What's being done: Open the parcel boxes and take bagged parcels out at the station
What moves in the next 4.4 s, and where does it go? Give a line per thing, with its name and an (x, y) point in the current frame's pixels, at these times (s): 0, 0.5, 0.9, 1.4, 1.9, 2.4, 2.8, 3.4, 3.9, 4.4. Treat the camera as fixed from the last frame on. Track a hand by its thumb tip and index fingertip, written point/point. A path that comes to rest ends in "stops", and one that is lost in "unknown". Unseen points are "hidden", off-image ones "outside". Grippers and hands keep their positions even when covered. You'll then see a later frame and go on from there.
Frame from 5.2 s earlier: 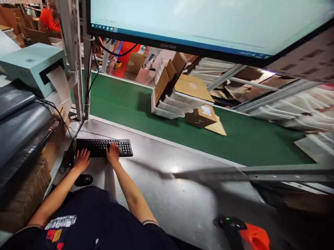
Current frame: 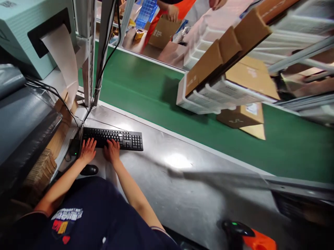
right hand: (106, 147)/(106, 142) (103, 143)/(103, 139) (105, 143)/(106, 139) (116, 140)/(118, 137) (105, 144)/(106, 141) (103, 145)/(103, 140) (103, 145)/(104, 141) (102, 145)/(102, 140) (104, 143)/(105, 138) (99, 145)/(99, 140)

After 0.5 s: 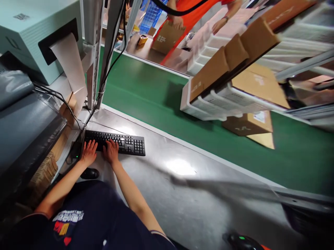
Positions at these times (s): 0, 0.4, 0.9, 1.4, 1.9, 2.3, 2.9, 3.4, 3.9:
right hand: (105, 147)/(105, 142) (107, 147)/(108, 143) (118, 144)/(120, 141) (107, 148)/(107, 144) (105, 149)/(105, 144) (105, 149)/(105, 145) (103, 149)/(103, 143) (106, 146)/(107, 141) (101, 148)/(101, 143)

